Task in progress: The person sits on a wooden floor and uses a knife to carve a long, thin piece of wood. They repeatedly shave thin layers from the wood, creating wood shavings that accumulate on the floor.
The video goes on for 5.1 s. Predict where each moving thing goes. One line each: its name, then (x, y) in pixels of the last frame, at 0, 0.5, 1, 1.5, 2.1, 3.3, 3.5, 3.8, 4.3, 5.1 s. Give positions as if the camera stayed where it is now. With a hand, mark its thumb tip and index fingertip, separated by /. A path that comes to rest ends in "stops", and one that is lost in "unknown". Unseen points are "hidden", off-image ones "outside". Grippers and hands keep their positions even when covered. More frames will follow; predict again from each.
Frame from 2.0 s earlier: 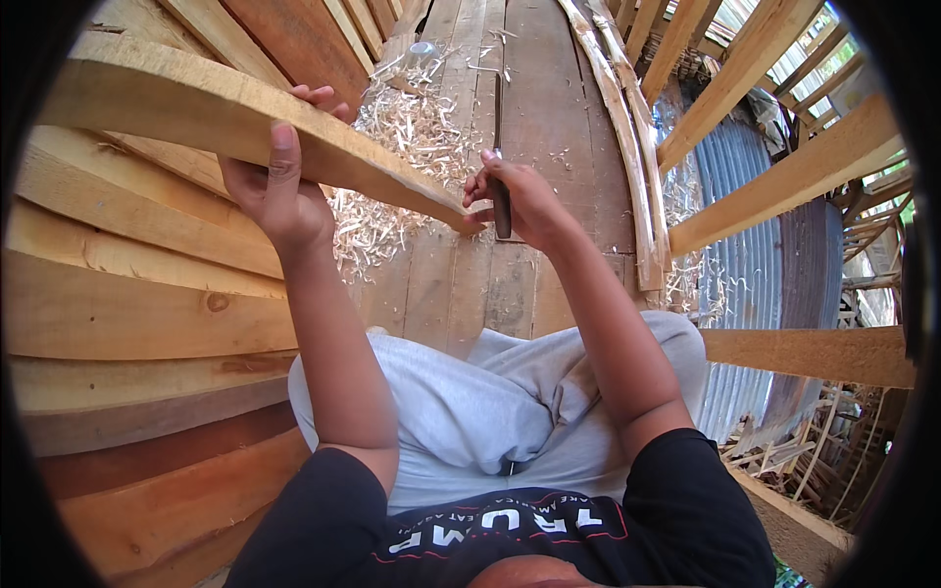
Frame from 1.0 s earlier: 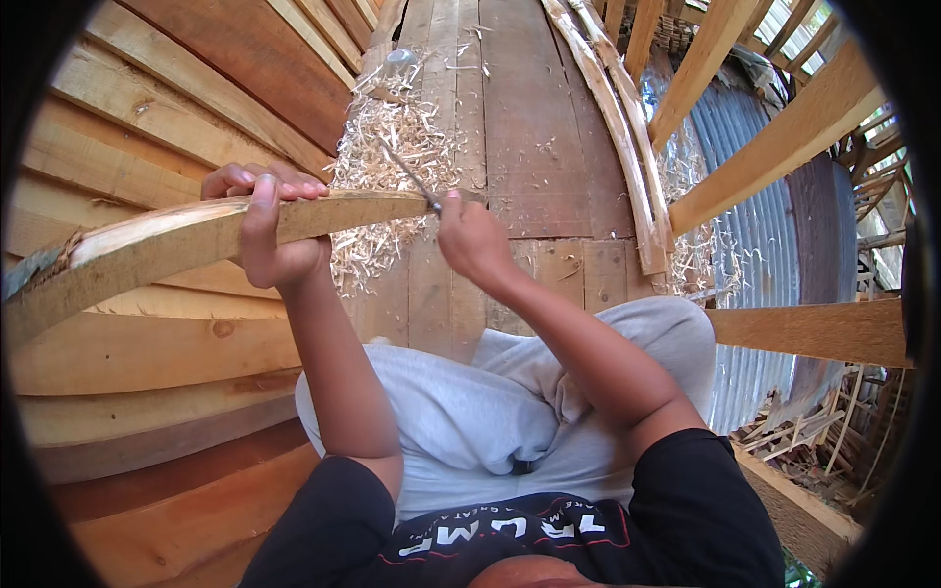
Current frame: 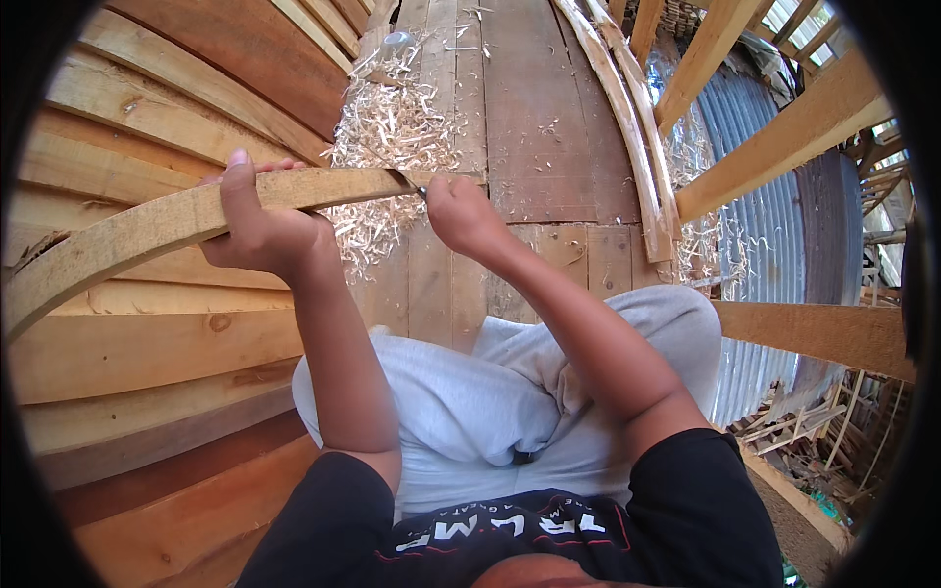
long wooden stick with tapered end: (213, 209) (198, 195) (200, 206) (201, 207) (213, 202) (217, 210) (207, 205) (214, 200) (218, 196) (214, 213)
knife with dark handle: (409, 184) (422, 164) (419, 179) (397, 181) (405, 169) (418, 169) (444, 170) (419, 172) (451, 170) (449, 178)
left hand: (239, 155)/(232, 172) (224, 138)/(211, 147) (230, 144)/(221, 166) (236, 144)/(228, 157) (254, 134)/(254, 156) (251, 145)/(247, 167) (243, 141)/(242, 166) (242, 139)/(229, 153) (255, 134)/(229, 147) (252, 146)/(247, 169)
right hand: (436, 180)/(437, 217) (437, 169)/(458, 213) (442, 170)/(452, 213) (432, 170)/(443, 206) (435, 167)/(439, 195) (446, 177)/(447, 197) (470, 185)/(469, 202) (449, 169)/(452, 204) (473, 170)/(471, 197) (468, 179)/(472, 194)

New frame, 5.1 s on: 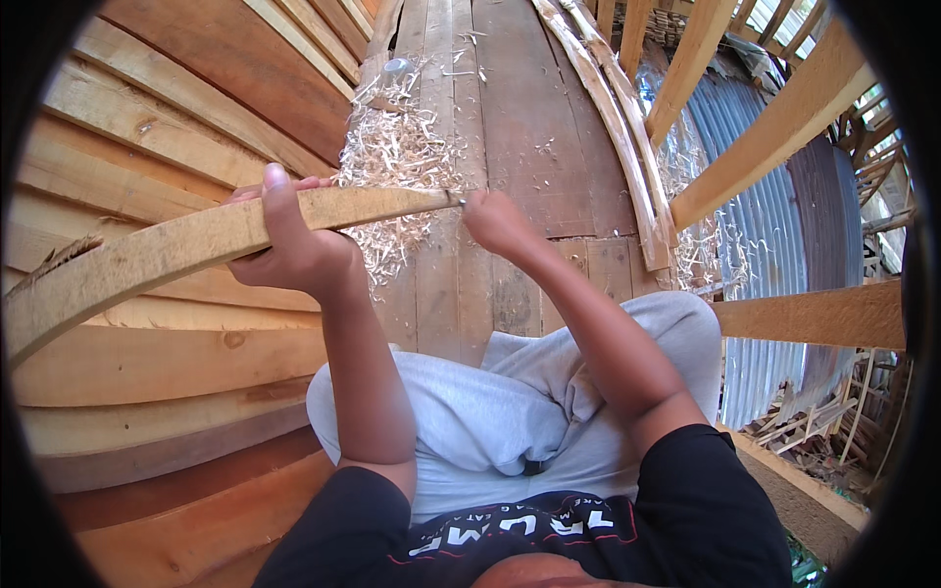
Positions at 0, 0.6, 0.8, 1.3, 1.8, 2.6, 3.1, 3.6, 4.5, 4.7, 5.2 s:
knife with dark handle: (454, 198) (421, 197) (430, 199) (455, 193) (423, 210) (445, 195) (463, 205) (439, 196) (443, 198) (457, 183) (439, 195)
left hand: (275, 167)/(269, 188) (257, 193)/(244, 197) (269, 188)/(253, 191) (293, 175)/(266, 188) (260, 196)/(245, 201) (269, 198)/(248, 191) (250, 207)/(244, 202) (249, 198)/(240, 197) (240, 188)/(240, 196) (240, 176)/(238, 183) (236, 181)/(242, 194)
right hand: (472, 199)/(477, 213) (436, 205)/(482, 242) (446, 204)/(482, 240) (477, 199)/(476, 220) (458, 206)/(459, 227) (474, 203)/(473, 218) (476, 206)/(488, 229) (462, 210)/(476, 228) (457, 211)/(470, 228) (471, 209)/(481, 226) (456, 207)/(468, 225)

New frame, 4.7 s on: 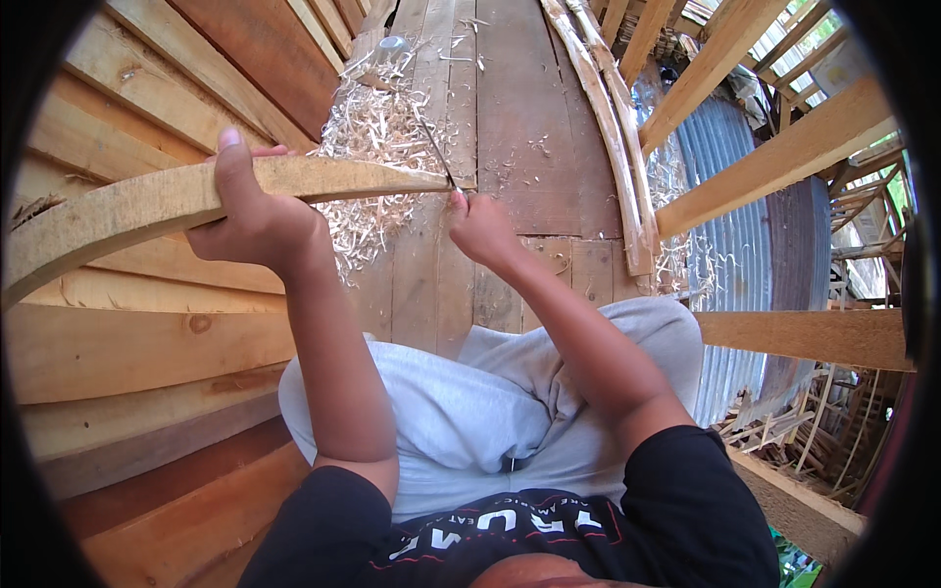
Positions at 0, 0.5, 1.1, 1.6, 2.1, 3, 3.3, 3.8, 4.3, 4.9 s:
long wooden stick with tapered end: (206, 194) (200, 198) (196, 202) (206, 196) (199, 201) (203, 197) (203, 199) (195, 197) (189, 210) (197, 202)
knife with dark handle: (445, 169) (426, 179) (419, 181) (467, 185) (442, 179) (417, 174) (479, 191) (413, 174) (381, 179) (470, 187)
left hand: (229, 132)/(223, 141) (223, 138)/(225, 155) (216, 138)/(212, 153) (223, 137)/(220, 152) (218, 139)/(224, 161) (224, 139)/(231, 157) (228, 142)/(238, 153) (221, 137)/(216, 154) (215, 148)/(206, 161) (221, 142)/(209, 153)
right hand: (459, 197)/(465, 216) (444, 194)/(452, 213) (435, 191)/(445, 214) (471, 196)/(479, 216) (447, 196)/(458, 212) (431, 191)/(441, 210) (480, 206)/(490, 223) (430, 189)/(443, 206) (413, 201)/(425, 223) (462, 198)/(469, 216)

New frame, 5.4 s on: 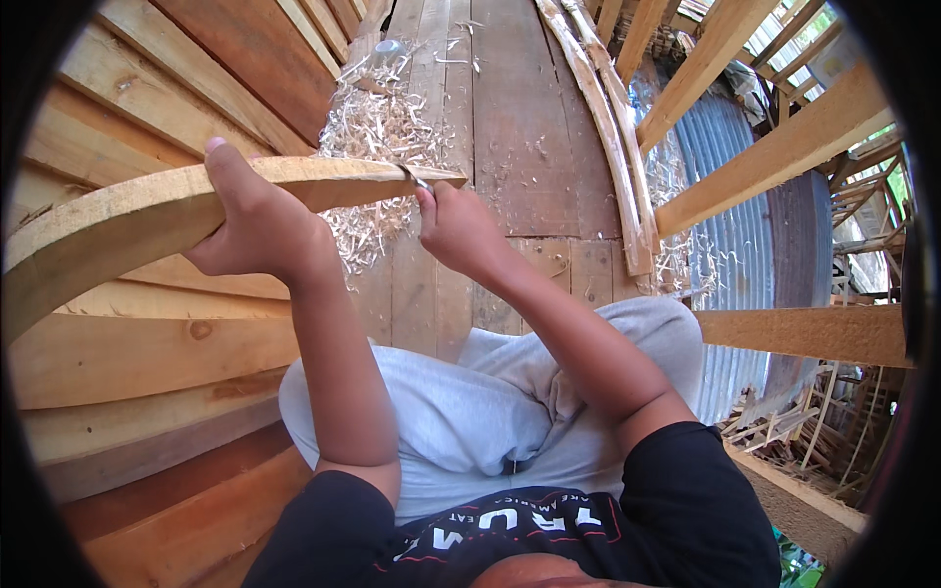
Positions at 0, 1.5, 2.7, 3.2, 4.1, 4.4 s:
knife with dark handle: (412, 176) (429, 187) (422, 180) (485, 198) (435, 181) (424, 181)
left hand: (216, 139)/(185, 157) (237, 155)/(232, 166) (232, 148)/(234, 161) (237, 146)/(233, 156) (223, 149)/(220, 162) (220, 154)/(214, 162)
right hand: (425, 198)/(436, 208) (444, 196)/(457, 221) (440, 191)/(455, 215) (473, 201)/(484, 219) (450, 196)/(461, 214) (444, 200)/(459, 218)

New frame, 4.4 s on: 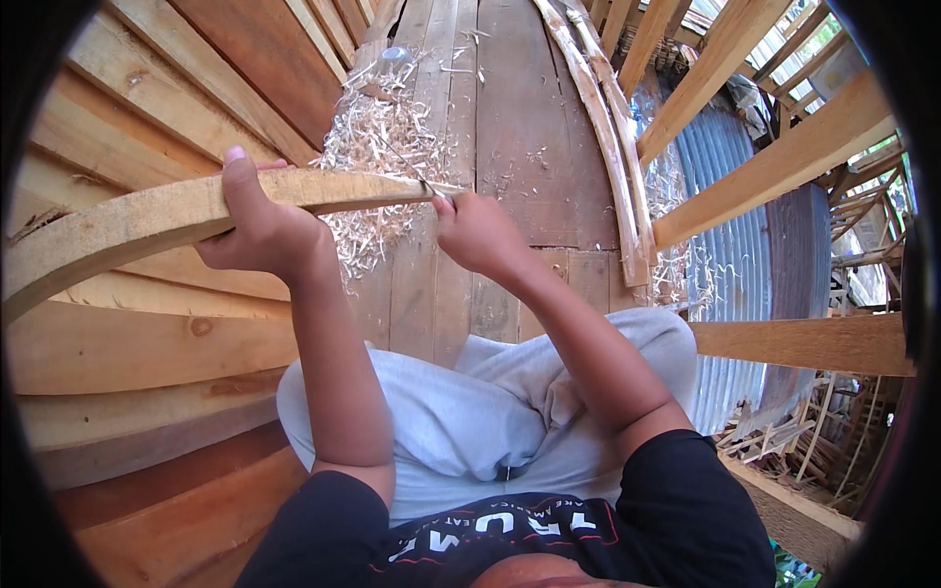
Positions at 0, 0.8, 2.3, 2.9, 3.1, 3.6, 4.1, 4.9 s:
long wooden stick with tapered end: (210, 206) (217, 203) (218, 199) (212, 204) (224, 185) (221, 197) (226, 194) (228, 193)
knife with dark handle: (428, 188) (422, 180) (442, 187) (451, 193) (455, 179) (476, 192) (463, 185) (492, 204)
left hand: (232, 152)/(225, 158) (238, 144)/(226, 153) (246, 143)/(248, 163) (243, 145)/(242, 160) (246, 136)/(237, 151) (246, 140)/(235, 154) (244, 141)/(238, 152) (255, 141)/(258, 159)
right hand: (447, 207)/(461, 226) (439, 204)/(457, 229) (459, 199)/(471, 222) (459, 207)/(474, 226) (468, 203)/(477, 226) (479, 210)/(491, 230) (466, 204)/(476, 221) (489, 212)/(499, 232)

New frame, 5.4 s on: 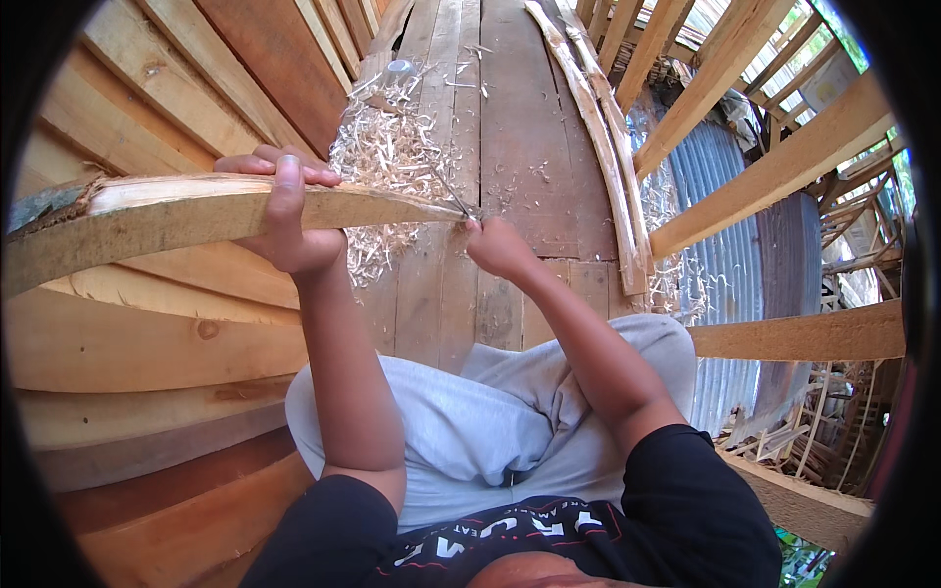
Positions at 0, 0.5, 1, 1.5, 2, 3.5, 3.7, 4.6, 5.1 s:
long wooden stick with tapered end: (247, 207) (235, 199) (239, 197) (231, 206) (240, 212) (279, 247) (215, 274) (254, 226) (264, 225)
knife with dark handle: (460, 204) (432, 201) (489, 219) (452, 206) (485, 216) (545, 231) (509, 226) (557, 194) (509, 212)
left hand: (283, 164)/(264, 163) (268, 147)/(262, 159) (268, 145)/(269, 156) (262, 152)/(268, 171) (275, 170)/(259, 163) (354, 184)/(311, 162) (277, 193)/(239, 169) (296, 160)/(262, 163) (312, 159)/(269, 158)
right hand: (467, 221)/(475, 241) (447, 216)/(456, 234) (483, 232)/(489, 244) (460, 226)/(469, 240) (495, 232)/(504, 236) (518, 249)/(523, 249) (501, 253)/(508, 245) (538, 226)/(539, 220) (520, 219)/(526, 211)

